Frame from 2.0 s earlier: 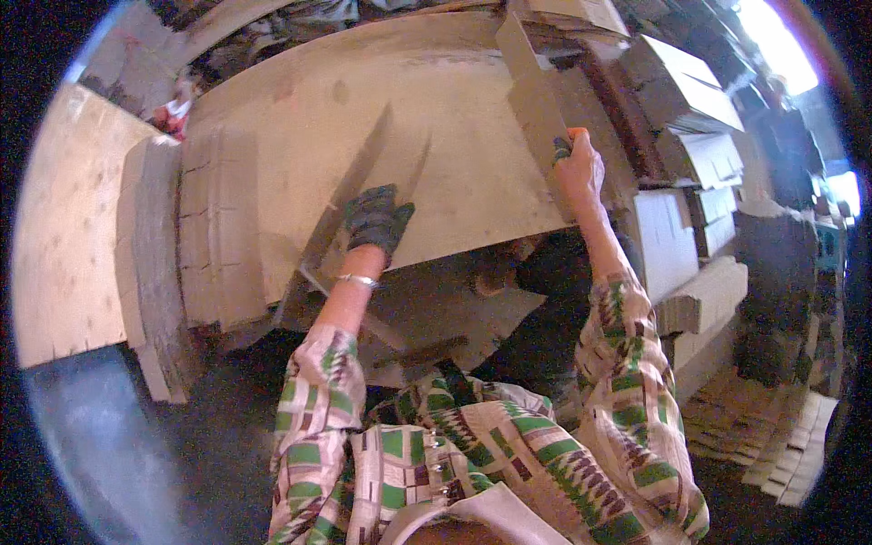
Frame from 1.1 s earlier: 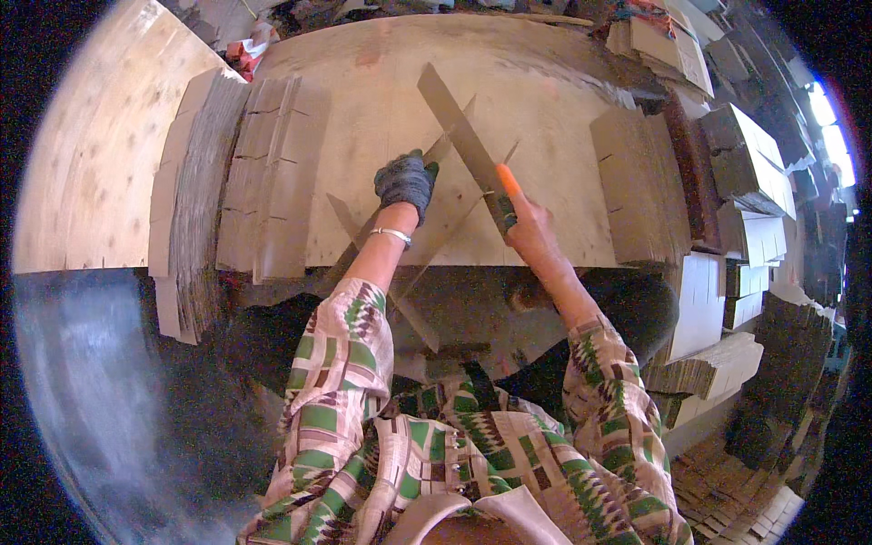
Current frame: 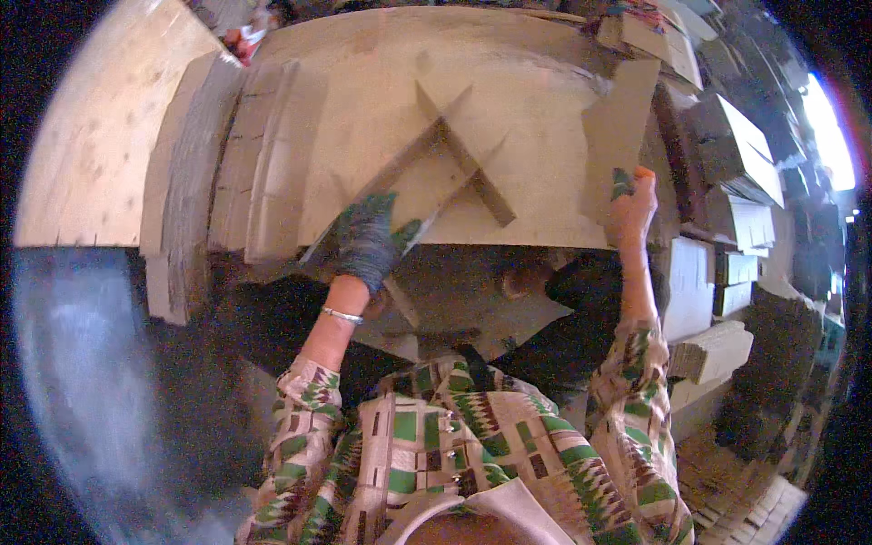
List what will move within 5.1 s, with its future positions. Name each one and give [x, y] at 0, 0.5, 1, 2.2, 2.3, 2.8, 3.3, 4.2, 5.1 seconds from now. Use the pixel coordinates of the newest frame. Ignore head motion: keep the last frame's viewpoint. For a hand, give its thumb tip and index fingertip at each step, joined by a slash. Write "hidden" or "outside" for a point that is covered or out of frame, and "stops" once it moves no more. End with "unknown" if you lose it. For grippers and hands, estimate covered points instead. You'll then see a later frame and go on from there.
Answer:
interlocked cardboard divider: [402, 198] [382, 214] [390, 220] hidden hidden hidden hidden hidden hidden
short slotted cardboard strip: [627, 136] [416, 175] [421, 197] hidden hidden hidden hidden hidden hidden
long slotted cardboard strip: hidden hidden hidden [285, 166] [285, 166] [302, 135] [384, 132] [466, 163] [477, 155]
short slotted cardboard strip: hidden hidden hidden hidden hidden [605, 147] [603, 165] [421, 130] [415, 148]
left hand: [411, 225]/[391, 196] [416, 246]/[412, 243] [373, 206]/[336, 188] [238, 186]/[197, 170] [280, 208]/[237, 182] [282, 195]/[275, 191] [336, 194]/[330, 187] [418, 209]/[416, 208] [261, 198]/[232, 169]
right hand: [626, 187]/[635, 160] [469, 239]/[448, 189] [503, 211]/[509, 166] [558, 202]/[572, 171] [605, 198]/[617, 169] [619, 191]/[628, 180] [611, 201]/[623, 195] [477, 223]/[470, 154] [456, 181]/[445, 127]

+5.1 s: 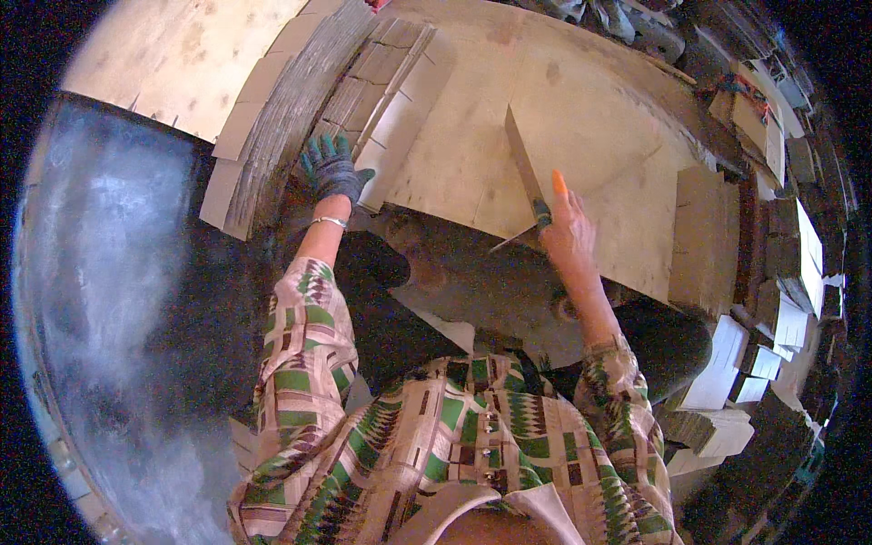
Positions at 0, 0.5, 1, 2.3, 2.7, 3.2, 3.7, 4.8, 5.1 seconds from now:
long slotted cardboard strip: [579, 200] [569, 202] [552, 179] [518, 249] [565, 217] [556, 202] [541, 210] [532, 222] [514, 226]
short slotted cardboard strip: [529, 177] [508, 159] [479, 135] [470, 240] [478, 232] [460, 229] [450, 211] [444, 227] [445, 224]
long slotted cardboard strip: [395, 116] [397, 111] [468, 127] [515, 163] [530, 160] [507, 167] [505, 166] [519, 161] [511, 162]
short slotted cardboard strip: hidden hidden hidden hidden [699, 227] [709, 202] [592, 151] [580, 164] [577, 161]
left hand: [368, 172]/[345, 136] [370, 143]/[362, 140] [434, 159]/[437, 153] [488, 174]/[480, 166] [555, 203]/[540, 161] [559, 200]/[549, 195] [561, 207]/[552, 208] [534, 153]/[519, 152] [536, 154]/[522, 157]
right hand: [554, 216]/[560, 169] [541, 215]/[535, 164] [518, 201]/[513, 148] [541, 251]/[535, 215] [706, 265]/[716, 255] [708, 262]/[719, 237] [604, 225]/[621, 175] [587, 236]/[600, 186] [590, 221]/[595, 189]

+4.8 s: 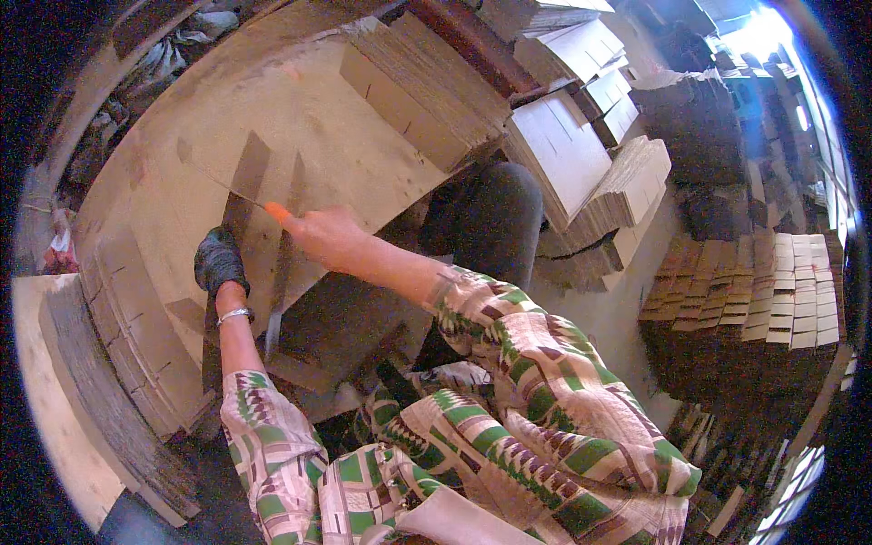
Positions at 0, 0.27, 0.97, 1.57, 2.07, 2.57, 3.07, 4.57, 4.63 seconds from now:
long slotted cardboard strip: [283, 266] [279, 283] [291, 272] [285, 256] [265, 295] [279, 278] [278, 280] hidden hidden
short slotted cardboard strip: [245, 347] [244, 344] [242, 336] [247, 347] [238, 349] [237, 323] [264, 336] hidden hidden
long slotted cardboard strip: [228, 245] [226, 251] [227, 267] [223, 242] [209, 282] [218, 277] [218, 263] hidden hidden
short slotted cardboard strip: [252, 200] [248, 202] [253, 207] [265, 209] [256, 211] [267, 190] [261, 190] hidden hidden
short slotted cardboard strip: hidden hidden hidden hidden [366, 39] [233, 260] [254, 261] hidden hidden
long slotted cardboard strip: hidden hidden hidden hidden hidden [136, 343] [136, 343] [145, 316] [143, 313]
left hand: [228, 228]/[223, 236] [232, 223]/[231, 233] [226, 223]/[227, 226] [228, 215]/[212, 213] [266, 309]/[236, 297] [275, 302]/[273, 298] [226, 297]/[192, 307] [168, 365]/[155, 366] [162, 371]/[157, 370]
right hand: [312, 240]/[275, 201] [300, 230]/[276, 206] [325, 241]/[278, 208] [361, 170]/[348, 124] [422, 111]/[406, 71] [320, 279]/[268, 256] [316, 217]/[305, 185] [460, 98]/[466, 86] [455, 96]/[461, 85]

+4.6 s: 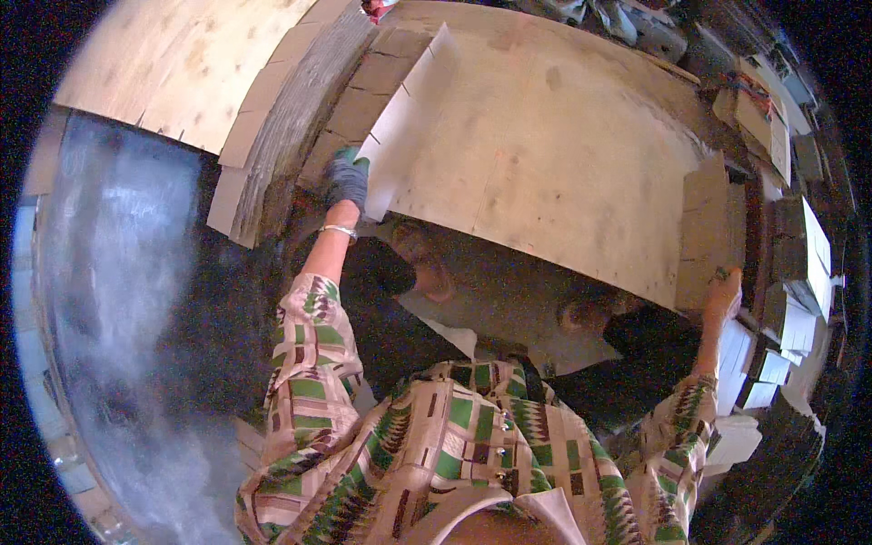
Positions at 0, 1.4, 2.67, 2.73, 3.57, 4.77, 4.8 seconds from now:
long slotted cardboard strip: [401, 117] [565, 203] [562, 198] [568, 197] [519, 250] [542, 222] [542, 221]
short slotted cardboard strip: [706, 229] [545, 167] [490, 164] [494, 167] [489, 251] [457, 207] [456, 207]
long slotted cardboard strip: hidden [393, 125] [478, 159] [490, 163] [530, 179] [510, 170] [510, 169]
short slotted cardboard strip: hidden hidden hidden hidden [702, 226] [592, 163] [591, 162]
left hand: [361, 160]/[355, 155] [519, 235]/[519, 229] [449, 175]/[444, 170] [465, 184]/[460, 180] [499, 186]/[497, 182] [563, 217]/[552, 216] [564, 218]/[553, 217]
right hand: [719, 271]/[726, 268] [576, 253]/[581, 201] [535, 229]/[529, 171] [535, 234]/[526, 178] [550, 253]/[541, 223] [605, 234]/[618, 184] [603, 233]/[615, 184]

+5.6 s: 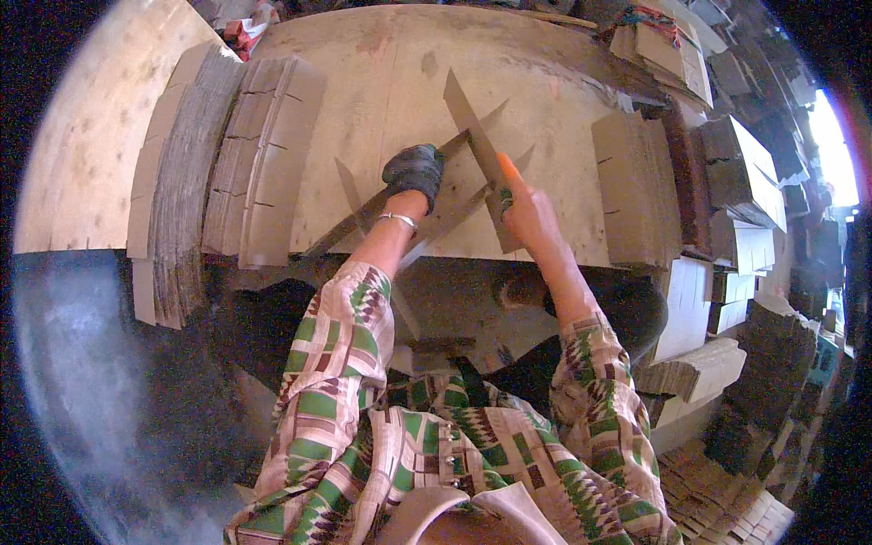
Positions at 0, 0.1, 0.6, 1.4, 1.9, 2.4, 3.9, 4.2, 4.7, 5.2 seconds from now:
long slotted cardboard strip: [450, 222] [451, 222] [461, 223] [462, 221] [457, 218] [454, 220] [453, 223] [401, 181] hidden hidden
short slotted cardboard strip: [375, 245] [376, 245] [381, 250] [373, 245] [383, 232] [390, 217] [404, 238] hidden hidden hidden
long slotted cardboard strip: [405, 181] [406, 181] [411, 176] [418, 171] [415, 168] [415, 168] [422, 165] hidden hidden hidden
short slotted cardboard strip: [484, 157] [485, 156] [497, 165] [494, 172] [502, 165] [507, 161] [504, 157] hidden hidden hidden
short slotted cardboard strip: hidden hidden hidden [617, 178] [620, 177] [462, 163] [454, 190] hidden hidden hidden
left hand: [432, 158]/[428, 162] [433, 155]/[428, 160] [475, 185]/[469, 169] [456, 230]/[440, 206] [443, 237]/[432, 232] [433, 234]/[431, 232] [390, 178]/[360, 179] [405, 205]/[395, 199] [169, 187]/[152, 181] [287, 227]/[249, 202]
right hand: [517, 209]/[505, 155] [519, 210]/[506, 155] [520, 189]/[509, 154] [608, 196]/[626, 167] [643, 211]/[649, 199] [498, 244]/[494, 188] [538, 209]/[549, 187] [426, 196]/[418, 187] [511, 226]/[509, 207] [642, 217]/[653, 203]

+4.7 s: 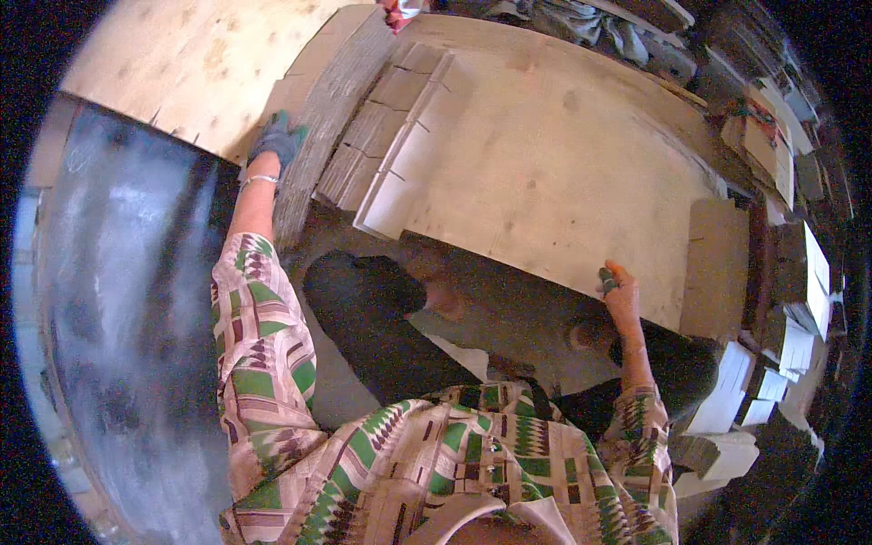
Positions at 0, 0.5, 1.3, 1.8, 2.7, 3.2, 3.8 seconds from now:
long slotted cardboard strip: [406, 143] [406, 143] [570, 226] [595, 235] [588, 251] [590, 264] [541, 264]
short slotted cardboard strip: hidden [707, 271] [529, 188] [536, 206] [519, 212] [522, 229] [487, 261]
long slotted cardboard strip: hidden hidden [424, 139] [424, 139] [537, 203] [541, 211] [549, 205]
left hand: [301, 128]/[284, 116] [397, 209]/[368, 173] [518, 253]/[516, 246] [410, 193]/[381, 155] [503, 223]/[500, 218] [513, 222]/[499, 208] [505, 213]/[501, 197]
right hand: [601, 280]/[605, 263] [716, 308]/[729, 296] [560, 260]/[561, 211] [573, 238]/[583, 199] [547, 267]/[537, 215] [547, 272]/[544, 225] [553, 270]/[549, 234]

